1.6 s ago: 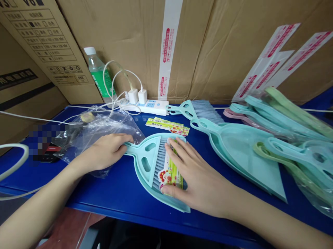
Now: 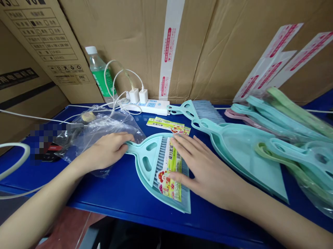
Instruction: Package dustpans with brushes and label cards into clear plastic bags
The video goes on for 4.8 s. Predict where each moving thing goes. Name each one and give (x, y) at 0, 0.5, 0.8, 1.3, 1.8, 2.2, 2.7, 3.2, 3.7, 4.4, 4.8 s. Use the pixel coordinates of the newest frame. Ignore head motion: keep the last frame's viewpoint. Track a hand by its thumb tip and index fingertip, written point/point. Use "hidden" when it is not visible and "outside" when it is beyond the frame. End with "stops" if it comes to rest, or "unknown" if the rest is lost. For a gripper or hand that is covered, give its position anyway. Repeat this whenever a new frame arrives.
teal dustpan with brush and label card: (162, 167) (164, 165) (166, 164) (164, 163) (165, 162) (173, 164) (174, 165) (175, 164) (175, 164) (176, 167) (176, 167)
left hand: (127, 145)/(132, 149) (132, 136)/(136, 135) (131, 138)/(138, 131) (135, 143)/(141, 139) (130, 138)/(138, 134) (124, 135)/(122, 124) (112, 134)/(119, 122) (117, 143)/(129, 143) (118, 153)/(125, 161) (133, 147)/(137, 140) (134, 152)/(139, 151)
right hand: (165, 171)/(168, 141) (183, 147)/(174, 134) (193, 143)/(181, 136) (197, 145)/(186, 146) (199, 148)/(194, 153) (207, 146)/(198, 151) (209, 144)/(197, 150) (207, 141)/(193, 143) (208, 140)/(193, 142) (209, 141)/(195, 145) (209, 141)/(194, 144)

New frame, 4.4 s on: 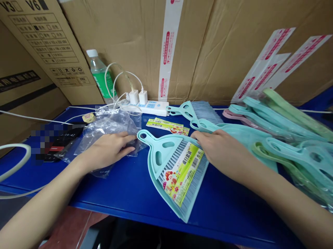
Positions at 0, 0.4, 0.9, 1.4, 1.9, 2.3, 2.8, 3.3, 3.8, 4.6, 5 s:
teal dustpan with brush and label card: (175, 167) (175, 167) (175, 167) (173, 167) (172, 169) (170, 170) (170, 171) (172, 169) (171, 171) (167, 161) (165, 161)
clear plastic bag: (109, 134) (111, 135) (111, 135) (113, 135) (114, 135) (115, 134) (115, 133) (118, 135) (119, 137) (125, 140) (127, 141)
left hand: (133, 147)/(137, 141) (134, 152)/(140, 151) (132, 148)/(137, 148) (134, 151)/(140, 153) (135, 147)/(140, 151) (131, 145)/(138, 145) (130, 141)/(135, 141) (132, 154)/(140, 157) (131, 153)/(139, 157) (133, 159)/(140, 162) (138, 166)/(146, 171)
right hand: (207, 141)/(194, 145) (207, 141)/(193, 144) (207, 142)/(193, 145) (203, 141)/(189, 143) (199, 141)/(183, 144) (194, 142)/(181, 145) (195, 141)/(180, 143) (199, 139)/(182, 141) (194, 139)/(180, 142) (195, 135)/(181, 137) (191, 136)/(178, 138)

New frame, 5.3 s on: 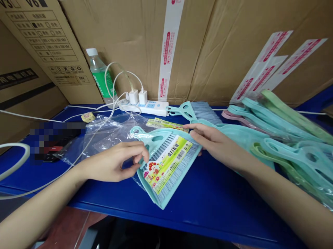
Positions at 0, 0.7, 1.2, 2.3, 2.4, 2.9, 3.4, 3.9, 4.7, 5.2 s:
teal dustpan with brush and label card: (165, 160) (155, 155) (155, 153) (156, 151) (156, 151) (159, 150) (159, 151) (160, 153) (159, 154) (158, 156)
clear plastic bag: (127, 141) (132, 142) (133, 143) (136, 143) (136, 143) (136, 143) (137, 144) (137, 145) (138, 146) (139, 147)
left hand: (137, 163)/(145, 168) (137, 158)/(147, 161) (137, 157)/(146, 161) (146, 160)/(151, 164) (147, 161)/(150, 159) (154, 178)/(149, 173) (154, 181)/(162, 173) (157, 187)/(161, 169) (159, 182)/(148, 171) (150, 160)/(154, 152)
right hand: (187, 132)/(177, 131) (169, 152)/(166, 137) (169, 150)/(168, 137) (169, 148)/(168, 137) (170, 147)/(169, 137) (171, 145)/(169, 137) (174, 142)/(167, 134) (170, 144)/(170, 137) (167, 148)/(169, 138) (165, 151)/(167, 139)

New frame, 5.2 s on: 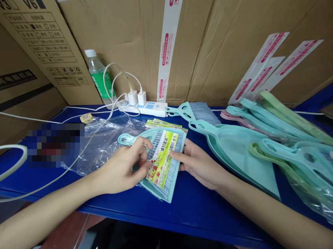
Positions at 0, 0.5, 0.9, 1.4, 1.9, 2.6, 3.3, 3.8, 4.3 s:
teal dustpan with brush and label card: (156, 157) (155, 158) (155, 157) (155, 157) (156, 160) (154, 155) (155, 154) (162, 152) (164, 152)
clear plastic bag: (137, 149) (139, 148) (139, 148) (140, 149) (144, 152) (142, 150) (143, 151) (150, 154) (154, 154)
left hand: (149, 162)/(153, 153) (148, 165)/(153, 155) (151, 165)/(154, 160) (151, 166)/(155, 165) (155, 174)/(159, 177) (151, 166)/(155, 169) (138, 145)/(141, 144) (128, 136)/(124, 143) (130, 139)/(123, 147)
right hand: (164, 153)/(166, 140) (164, 151)/(166, 141) (165, 149)/(167, 139) (163, 150)/(165, 142) (166, 145)/(165, 138) (170, 143)/(162, 138) (172, 144)/(165, 138) (178, 138)/(167, 133) (171, 147)/(178, 125)

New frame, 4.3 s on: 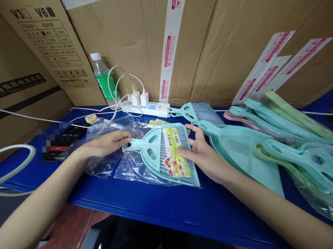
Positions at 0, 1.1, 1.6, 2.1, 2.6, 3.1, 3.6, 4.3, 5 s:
teal dustpan with brush and label card: (166, 151) (166, 152) (157, 153) (152, 155) (154, 159) (155, 159) (157, 164) stops
clear plastic bag: (156, 154) (157, 154) (158, 157) (160, 160) (162, 165) (163, 165) (164, 170) (162, 171) (161, 172)
left hand: (133, 139)/(126, 147) (133, 141)/(127, 147) (127, 140)/(122, 148) (121, 142)/(114, 150) (131, 155)/(133, 150) (131, 160)/(132, 153) (132, 154)/(138, 146) (132, 144)/(140, 140) (132, 141)/(142, 138)
right hand: (173, 147)/(180, 125) (179, 136)/(180, 126) (179, 138)/(178, 125) (177, 148)/(172, 134) (178, 154)/(166, 144) (179, 153)/(167, 151) (184, 152)/(169, 145) (188, 152)/(176, 155) (189, 151)/(178, 159)

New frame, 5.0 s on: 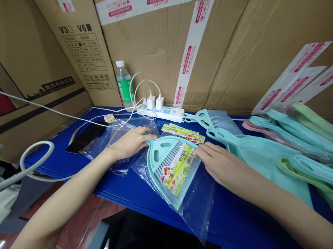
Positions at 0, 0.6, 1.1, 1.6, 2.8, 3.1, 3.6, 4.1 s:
teal dustpan with brush and label card: (171, 164) (169, 163) (169, 162) (168, 160) (173, 160) (176, 157) (177, 156) (179, 155)
clear plastic bag: (175, 174) (173, 174) (172, 173) (172, 171) (176, 170) (178, 167) (178, 165) (180, 163)
left hand: (148, 142)/(158, 140) (146, 139)/(158, 135) (147, 136)/(150, 131) (152, 136)/(157, 134) (155, 148)/(156, 135) (158, 145)/(158, 131) (157, 140)/(160, 130) (166, 160)/(167, 155)
right hand: (206, 156)/(194, 163) (204, 157)/(192, 162) (206, 164)/(193, 169) (209, 168)/(194, 176) (202, 171)/(210, 177) (206, 174)/(211, 178) (206, 175)/(215, 180) (199, 178)/(202, 178)

